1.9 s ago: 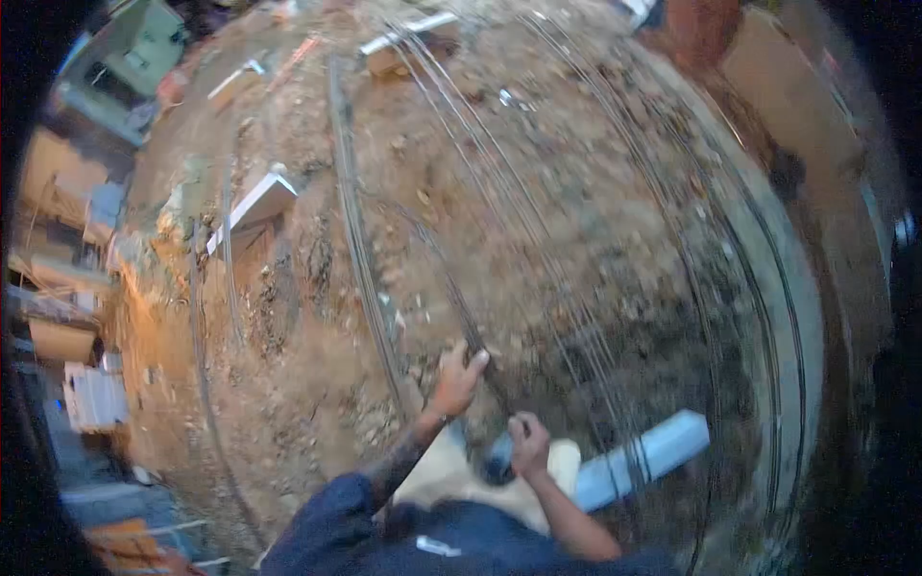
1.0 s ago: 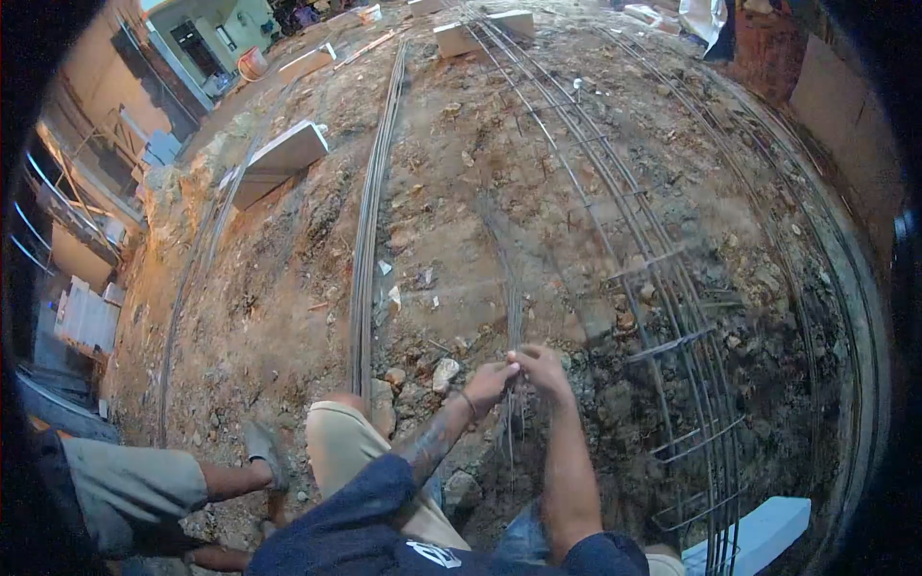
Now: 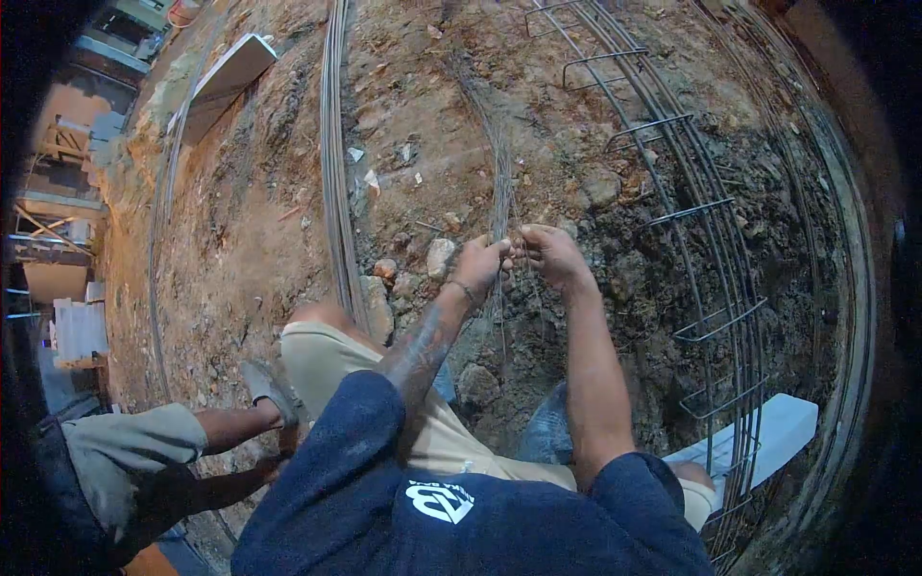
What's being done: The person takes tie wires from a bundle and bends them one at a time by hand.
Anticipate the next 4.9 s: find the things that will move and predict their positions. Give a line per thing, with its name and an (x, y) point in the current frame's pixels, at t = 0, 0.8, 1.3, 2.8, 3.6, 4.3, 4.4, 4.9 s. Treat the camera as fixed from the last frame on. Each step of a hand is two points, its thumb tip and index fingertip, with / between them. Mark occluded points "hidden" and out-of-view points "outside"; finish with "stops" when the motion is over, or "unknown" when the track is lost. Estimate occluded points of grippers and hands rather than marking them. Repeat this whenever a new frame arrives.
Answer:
bundle of thin tie wires: (501, 187) (482, 160) (483, 147) (492, 138) (408, 99) (442, 146) stops
thin dark tie wire: hidden (515, 249) hidden hidden hidden (503, 208) (497, 217) (478, 196)
left hand: (508, 241)/(512, 245) (492, 210)/(496, 226) (496, 193)/(502, 206) (511, 163)/(521, 183) (434, 80)/(440, 81) (471, 228)/(479, 231) (489, 247)/(470, 222) (465, 201)/(483, 176)
right hand: (524, 228)/(517, 233) (528, 243)/(529, 248) (765, 369)/(773, 365) (748, 552)/(748, 549) (806, 158)/(802, 156) (520, 226)/(512, 221) (518, 222)/(509, 215) (516, 212)/(493, 210)

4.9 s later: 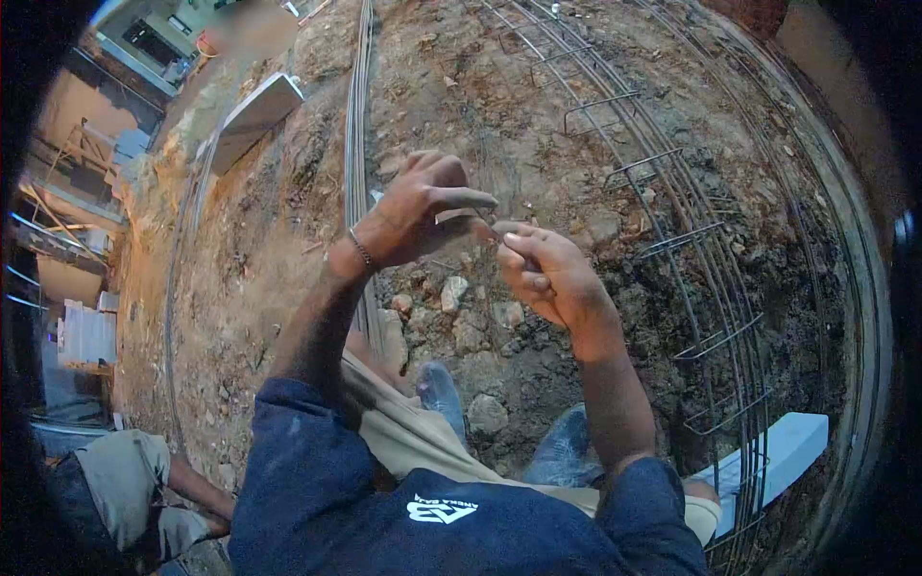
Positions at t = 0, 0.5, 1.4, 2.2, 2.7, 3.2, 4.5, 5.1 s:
thin dark tie wire: (486, 220) (483, 218) (494, 225) (595, 209) (540, 206) (509, 244) (518, 231) (503, 284)
left hand: (475, 224)/(489, 204) (466, 212)/(469, 198) (469, 206)/(473, 192) (524, 220)/(528, 208) (505, 237)/(504, 232) (487, 242)/(492, 233) (483, 250)/(485, 245) (494, 268)/(508, 250)
right hand: (516, 233)/(498, 231) (502, 234)/(499, 261) (516, 280)/(518, 304) (722, 214)/(708, 179) (582, 197)/(573, 189) (555, 252)/(537, 301) (535, 232)/(525, 238) (478, 286)/(481, 321)

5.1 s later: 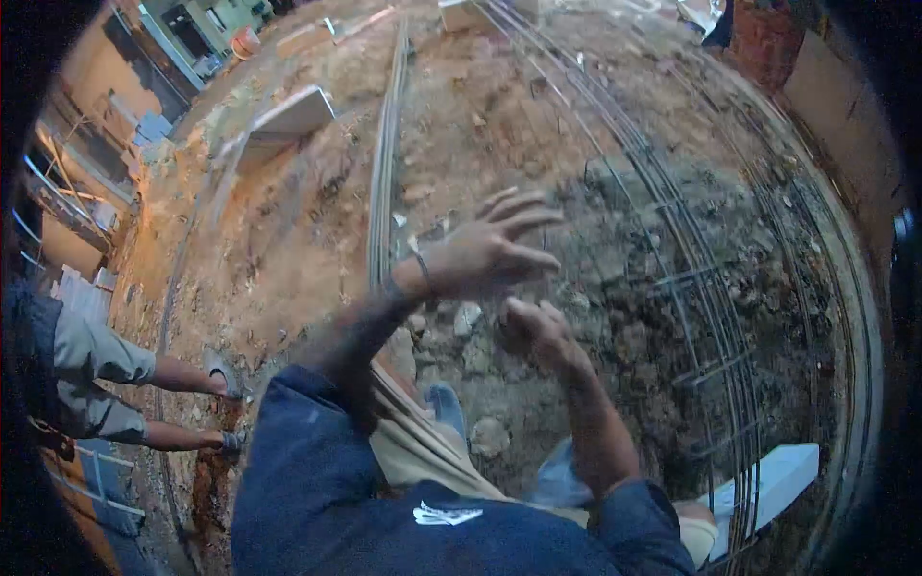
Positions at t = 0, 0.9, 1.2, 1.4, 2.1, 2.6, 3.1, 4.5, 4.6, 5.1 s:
thin dark tie wire: (539, 295) (559, 356) (571, 357) (585, 359) (592, 364) (584, 314) (559, 284) (546, 355) (547, 359) (551, 347)
left hand: (534, 279)/(547, 265) (569, 338)/(569, 345) (571, 344)/(580, 348) (576, 357)/(591, 350) (587, 381)/(580, 372) (596, 344)/(599, 324) (567, 277)/(578, 252) (563, 373)/(565, 377) (568, 376)/(568, 380) (545, 337)/(558, 375)
right hand: (516, 296)/(517, 326) (532, 369)/(533, 362) (534, 381)/(533, 372) (545, 379)/(541, 368) (555, 401)/(544, 403) (583, 373)/(576, 361) (560, 329)/(589, 297) (551, 350)/(550, 350) (552, 352)/(552, 352) (556, 342)/(554, 339)

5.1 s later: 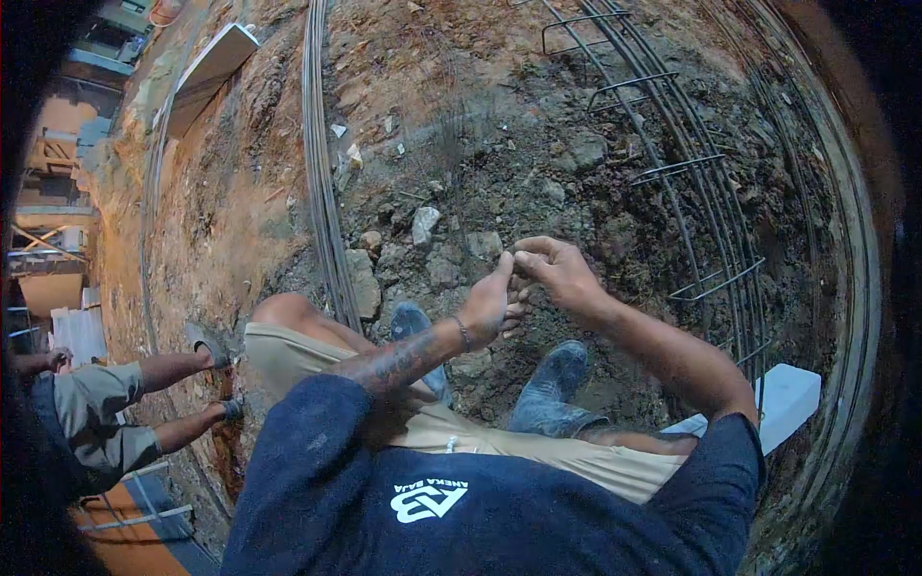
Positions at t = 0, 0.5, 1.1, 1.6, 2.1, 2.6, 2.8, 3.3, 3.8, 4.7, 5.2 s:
thin dark tie wire: (514, 262) (554, 246) hidden hidden hidden hidden hidden hidden hidden hidden hidden
thin dark tie wire: hidden hidden hidden hidden (392, 186) (366, 200) (357, 205) (263, 79) (427, 120) (429, 178) (499, 132)
left hand: (505, 251)/(526, 298) (490, 255)/(479, 272) (469, 209)/(448, 208) (413, 176)/(399, 179) (368, 131)/(372, 138) (302, 91)/(309, 95) (292, 90)/(295, 99) (274, 107)/(288, 103) (322, 69)/(362, 100) (409, 93)/(418, 135) (447, 131)/(501, 129)
right hand: (520, 256)/(519, 250) (551, 239)/(559, 238) (565, 235)/(573, 233) (534, 249)/(542, 245) (417, 199)/(425, 185) (395, 213)/(387, 241) (380, 210)/(391, 249) outside/(664, 23) (476, 105)/(488, 120) (448, 186)/(436, 251) (571, 45)/(552, 59)

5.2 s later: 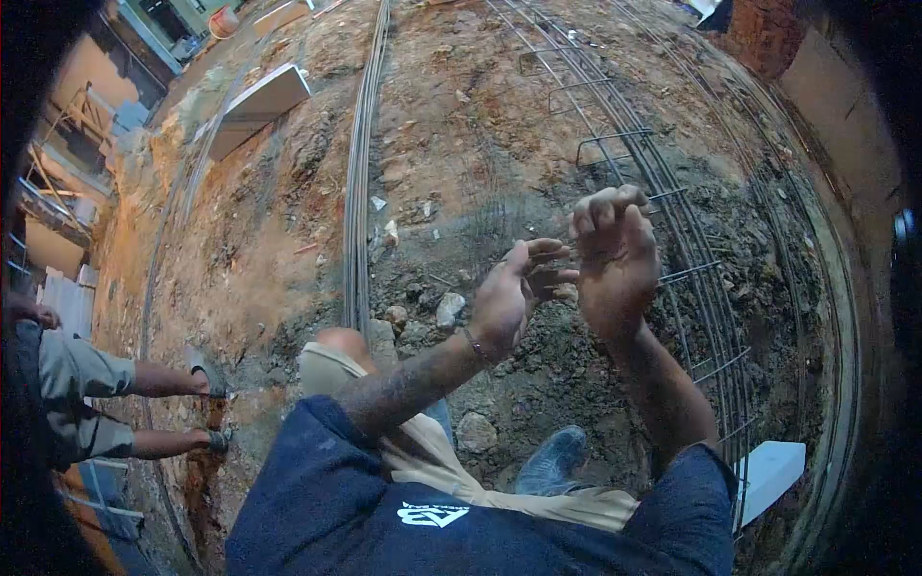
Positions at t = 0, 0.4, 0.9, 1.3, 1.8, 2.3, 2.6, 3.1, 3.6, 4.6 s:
thin dark tie wire: (565, 252) (526, 245) (540, 288) (537, 283) (533, 276) (530, 270) (541, 258) (582, 258) (580, 280) (607, 335)
left hand: (518, 241)/(557, 244) (535, 244)/(531, 250) (560, 339)/(564, 264) (550, 318)/(563, 281) (546, 309)/(552, 285) (544, 282)/(534, 277) (553, 287)/(544, 277) (586, 279)/(580, 278) (574, 282)/(585, 298) (543, 415)/(540, 393)
right hand: (631, 202)/(617, 209) (537, 240)/(532, 250) (549, 262)/(544, 295) (539, 279)/(523, 282) (536, 276)/(544, 274) (525, 289)/(543, 272) (536, 275)/(538, 277) (573, 270)/(571, 273) (594, 272)/(580, 274) (602, 335)/(611, 332)

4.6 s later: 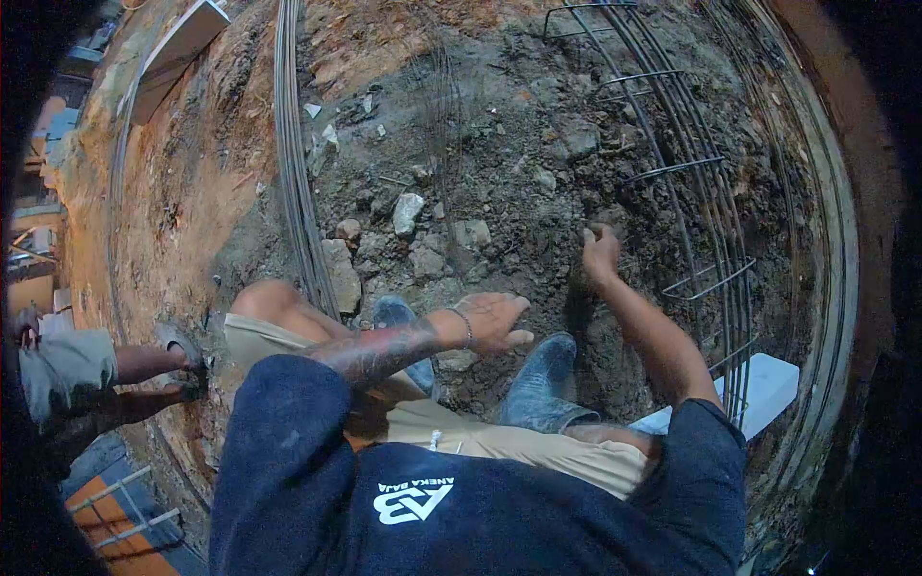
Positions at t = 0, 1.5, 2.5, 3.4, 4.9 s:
thin dark tie wire: hidden (487, 142) (561, 191) (546, 190) (574, 147)
left hand: (529, 338)/(523, 308) (457, 76)/(484, 82) (535, 69)/(553, 66) (512, 67)/(533, 68) (471, 43)/(479, 82)
right hand: (588, 230)/(597, 226) (496, 161)/(465, 157) (607, 186)/(539, 241) (569, 199)/(556, 273) (746, 195)/(725, 354)

